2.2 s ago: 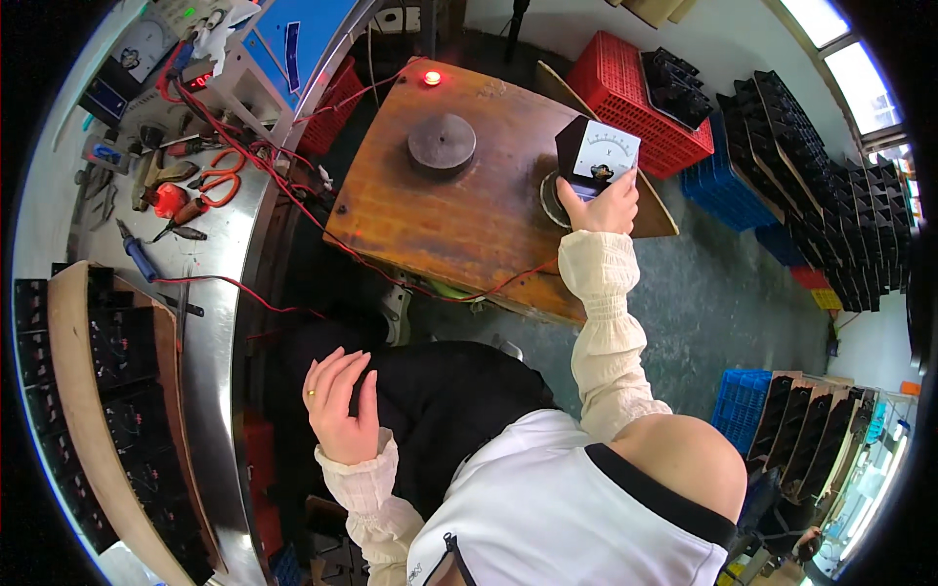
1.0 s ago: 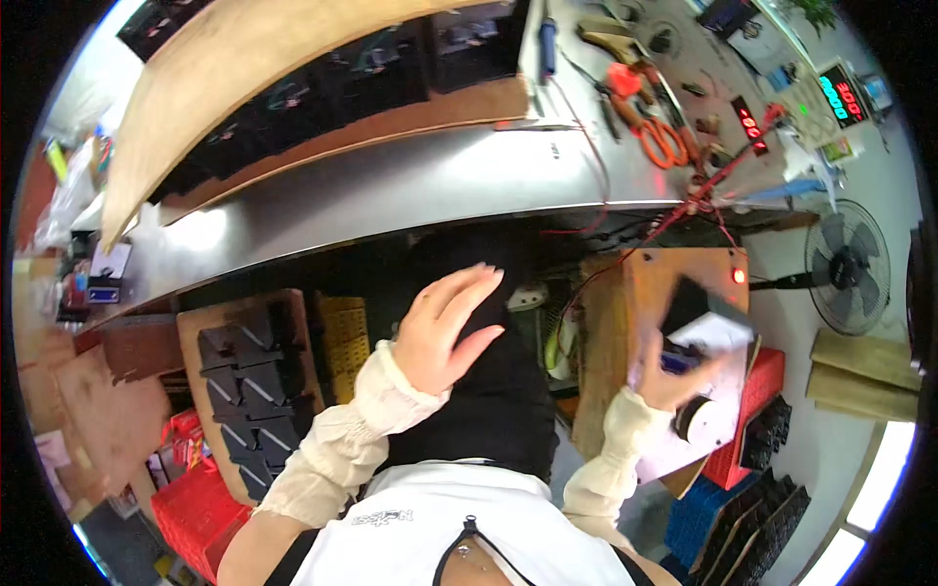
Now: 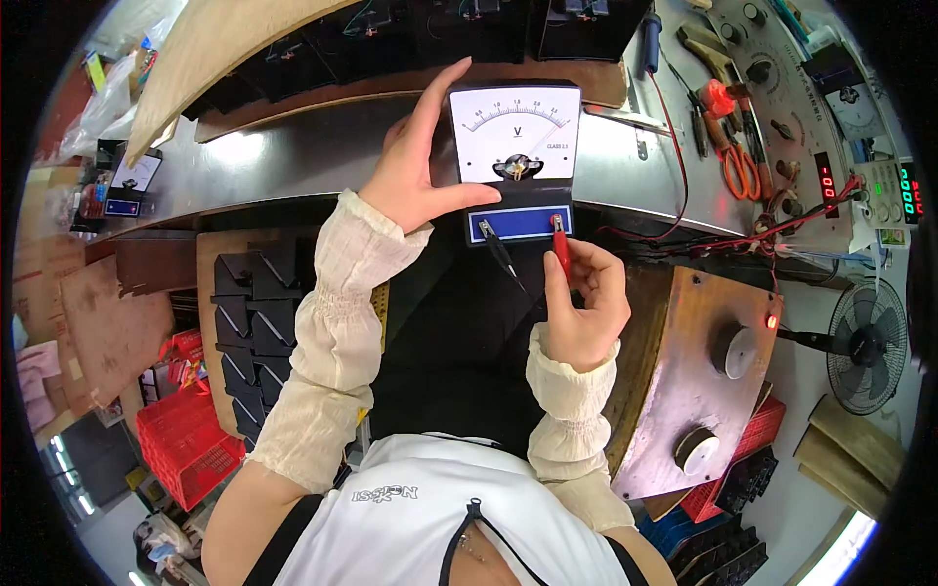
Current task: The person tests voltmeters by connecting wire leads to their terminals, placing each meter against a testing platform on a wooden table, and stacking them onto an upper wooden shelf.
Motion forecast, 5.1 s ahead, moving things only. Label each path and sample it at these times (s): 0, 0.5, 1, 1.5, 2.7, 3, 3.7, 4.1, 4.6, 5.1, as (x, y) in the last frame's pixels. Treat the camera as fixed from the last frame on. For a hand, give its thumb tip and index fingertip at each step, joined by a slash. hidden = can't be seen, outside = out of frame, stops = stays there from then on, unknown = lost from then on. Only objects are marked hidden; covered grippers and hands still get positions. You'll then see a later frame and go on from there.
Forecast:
black voltmeter with white dial: (516, 158) (517, 163) (746, 329) (772, 343) (515, 156) (516, 152) (457, 202) (205, 278) (245, 244) (222, 271)
red alligator clip lead: (561, 249) (559, 253) hidden hidden (556, 244) (557, 240) (557, 307) (545, 290) (613, 284) (591, 170)
black alligator clip lead: (497, 249) (492, 253) hidden hidden (499, 247) (498, 242) (533, 291) (527, 283) (601, 267) (566, 146)
left hand: (494, 200)/(467, 66) (489, 200)/(463, 62) (556, 291)/(577, 218) (501, 263)/(502, 259) (491, 191)/(462, 70) (494, 191)/(464, 68) (474, 225)/(406, 148) (203, 328)/(177, 280) (227, 240)/(229, 234) (174, 149)/(238, 81)
right hand: (546, 261)/(568, 245) (544, 263)/(573, 246) (680, 306)/(749, 338) (739, 333)/(768, 377) (544, 261)/(567, 243) (545, 257)/(564, 243) (521, 298)/(534, 280) (520, 288)/(524, 274) (587, 271)/(597, 257) (556, 157)/(569, 144)

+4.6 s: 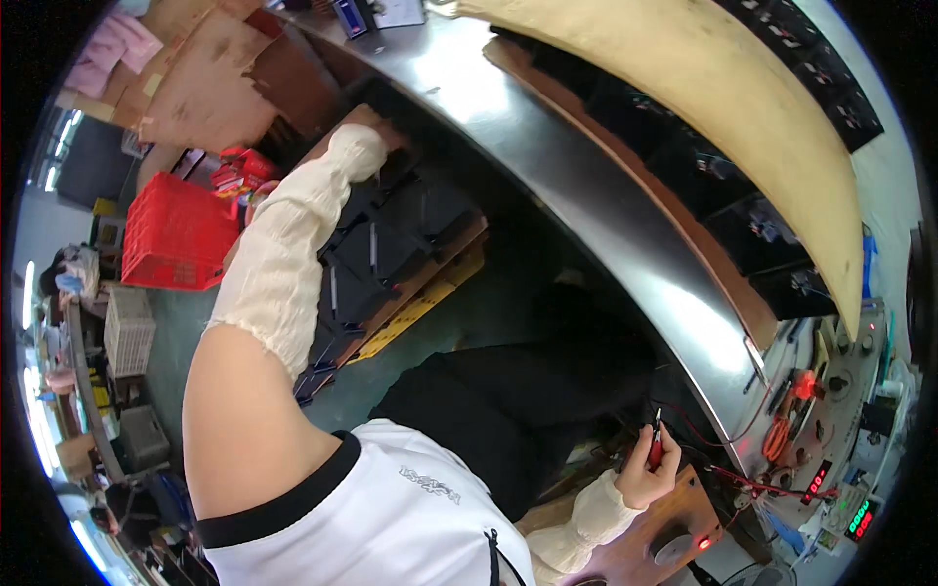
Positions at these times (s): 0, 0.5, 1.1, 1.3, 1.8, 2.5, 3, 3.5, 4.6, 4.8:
black voltmeter with white dial: (399, 164) (379, 176) stops
black voltmeter with white dial: hidden outside outside outside (682, 12) (713, 317) (711, 329) (708, 331) (700, 488) outside
black voltmeter with white dial: hidden outside outside outside (772, 84) stops
black voltmeter with white dial: hidden (776, 11) (776, 11) (756, 4) (827, 143) stops
red alligator clip lead: (655, 450) (710, 376) (693, 366) (695, 362) (701, 346) (654, 461) (635, 392) (665, 411) hidden hidden
black alligator clip lead: (657, 434) (711, 349) (698, 343) (701, 341) (705, 326) (652, 440) (636, 359) (635, 365) hidden hidden
left hand: (384, 144)/(389, 140) (603, 119)/(635, 113) outside outside outside (638, 345)/(675, 351) (656, 326)/(724, 236) (655, 321)/(713, 227) (615, 452)/(695, 434) (608, 466)/(667, 464)
right hand: (646, 430)/(659, 425) (700, 351)/(713, 349) (689, 339)/(702, 342) (686, 339)/(704, 339) (693, 327)/(708, 324) (646, 433)/(661, 437) (629, 367)/(643, 376) (654, 402)/(669, 411) (618, 454)/(682, 495) (609, 569)/outside

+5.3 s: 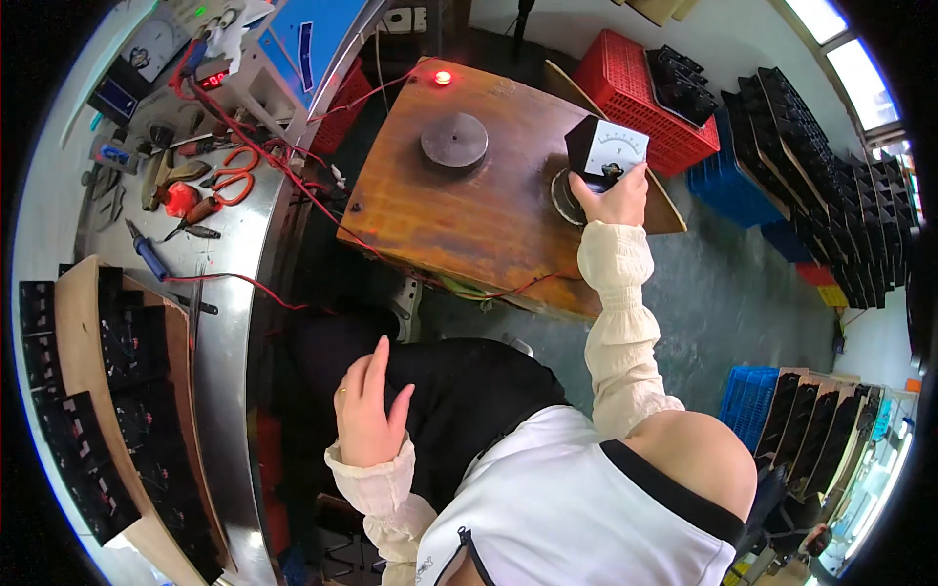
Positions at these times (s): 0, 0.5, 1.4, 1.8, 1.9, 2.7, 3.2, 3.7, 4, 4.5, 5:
black voltmeter with white dial: (607, 154) (605, 154) (489, 151) (241, 408) (238, 412) (231, 403) (250, 469) outside outside outside outside
red alligator clip lead: hidden hidden hidden hidden (270, 403) (288, 389) (338, 415) (329, 321) (340, 319) (331, 420) (391, 336)
black alligator clip lead: hidden hidden hidden hidden (287, 443) (278, 445) (329, 423) (324, 330) (336, 329) (324, 430) (378, 344)
left hand: (403, 389)/(378, 338) (406, 398)/(380, 346) (334, 426)/(295, 402) (266, 430)/(193, 456) (260, 434)/(185, 449) (251, 434)/(171, 435) (282, 511)/(251, 544) outside outside outside (135, 505)/(115, 514)
right hand: (572, 178)/(646, 162) (570, 178)/(645, 162) (437, 228)/(499, 141) (282, 433)/(206, 378) (275, 412)/(217, 368) (294, 400)/(283, 384) (339, 428)/(326, 424) (331, 340)/(327, 325) (340, 339)/(334, 323) (326, 433)/(312, 426) (379, 350)/(374, 339)

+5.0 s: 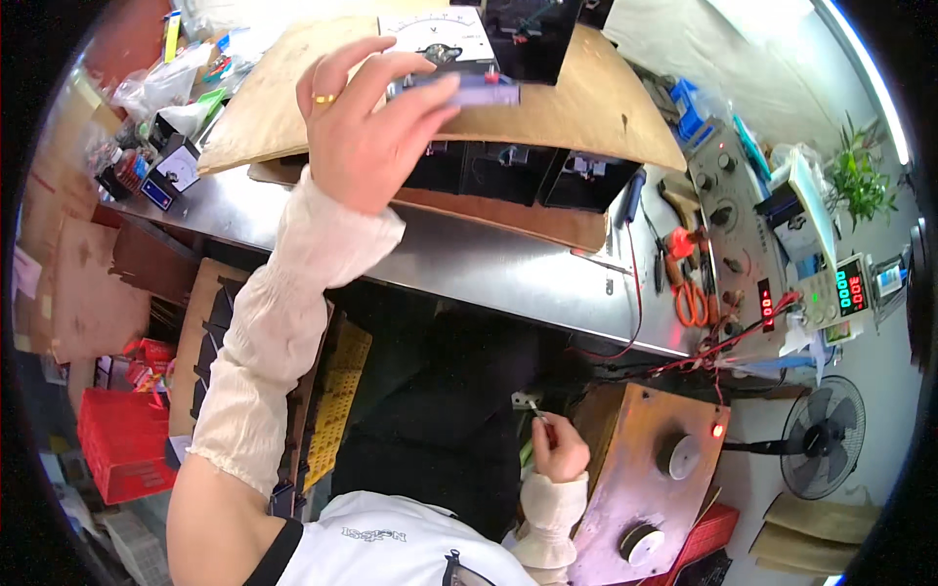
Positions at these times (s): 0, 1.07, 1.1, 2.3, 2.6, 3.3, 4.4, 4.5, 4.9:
black voltmeter with white dial: (447, 59) (515, 264) (514, 264) (523, 302) (641, 458) (661, 550) (660, 553) (661, 556) (669, 516)
red alligator clip lead: (548, 431) (512, 356) (515, 354) hidden hidden hidden hidden hidden hidden
black alligator clip lead: (539, 418) (490, 335) (488, 333) hidden hidden hidden hidden hidden hidden
left hand: (442, 106)/(449, 65) (492, 290)/(489, 187) (491, 289)/(489, 186) (502, 326)/(516, 231) (518, 399)/(552, 370) (538, 416)/(556, 415) (525, 410)/(550, 402) (523, 409)/(548, 401) (505, 413)/(535, 391)
right hand: (535, 420)/(542, 413) (480, 345)/(508, 332) (483, 348)/(516, 333) (484, 347)/(586, 310) (601, 465)/(666, 489) (640, 534)/(652, 578) (638, 535)/(653, 578) (641, 535)/(653, 580) (635, 500)/(672, 538)

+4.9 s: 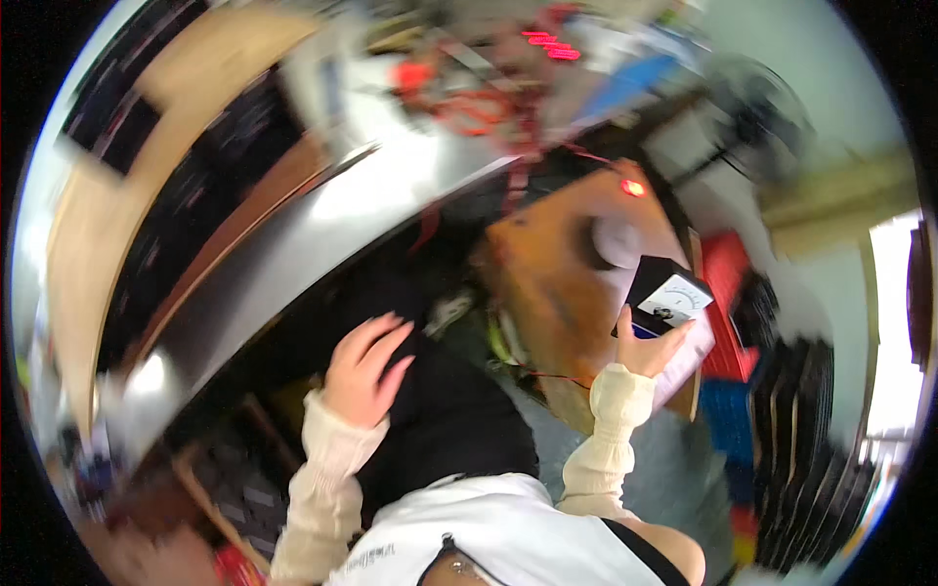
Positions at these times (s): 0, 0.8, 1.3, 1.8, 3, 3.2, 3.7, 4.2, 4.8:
black voltmeter with white dial: (665, 297) (270, 286) (263, 288) (238, 384) outside hidden hidden hidden hidden
black voltmeter with white dial: (123, 132) (123, 132) (123, 132) (123, 132) (123, 132) (123, 132) (119, 104) (150, 126) (308, 243)
red alligator clip lead: hidden (358, 310) (349, 320) (370, 380) (431, 314) (396, 342) (412, 351) (438, 318) (361, 343)
black alligator clip lead: hidden (310, 354) (301, 356) (342, 382) (412, 317) (377, 348) (389, 351) (417, 316) (329, 328)
left hand: (406, 362)/(404, 324) (280, 325)/(203, 262) (275, 323)/(196, 251) (253, 399)/(186, 400) (309, 571)/(298, 567) (256, 574)/outside unknown
right hand: (619, 308)/(689, 313) (358, 330)/(364, 295) (344, 328)/(351, 311) (352, 388)/(345, 376) (415, 330)/(419, 317) (382, 353)/(382, 340) (392, 358)/(394, 344) (421, 324)/(423, 309) (339, 349)/(350, 339)

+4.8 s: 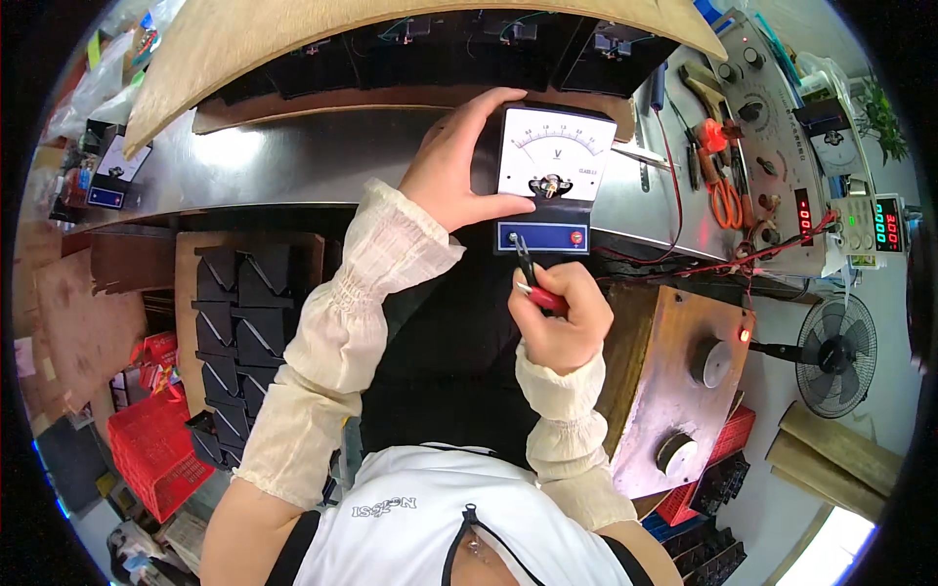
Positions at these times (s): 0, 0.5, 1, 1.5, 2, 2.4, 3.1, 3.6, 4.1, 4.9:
black voltmeter with white dial: (551, 176) (550, 175) (552, 177) (575, 215) (690, 456) (688, 453) (686, 453) (688, 452) (709, 429) (526, 178)
red alligator clip lead: (544, 299) (568, 280) (581, 258) hidden hidden hidden hidden hidden hidden (557, 258)
black alligator clip lead: (525, 262) (517, 258) (519, 257) hidden hidden hidden hidden hidden hidden (500, 261)
left hand: (525, 206)/(515, 94) (522, 208)/(515, 84) (522, 207)/(512, 87) (535, 237)/(552, 138) (558, 378)/(612, 351) (559, 373)/(604, 355) (552, 377)/(596, 360) (543, 373)/(588, 354) (537, 355)/(567, 328) (496, 213)/(471, 81)
right hand: (515, 284)/(539, 287) (553, 283)/(574, 278) (570, 264)/(589, 265) (514, 272)/(626, 229) (671, 435)/(692, 479) (673, 436)/(688, 484) (670, 436)/(685, 483) (673, 434)/(692, 479) (684, 414)/(715, 452) (545, 272)/(574, 257)

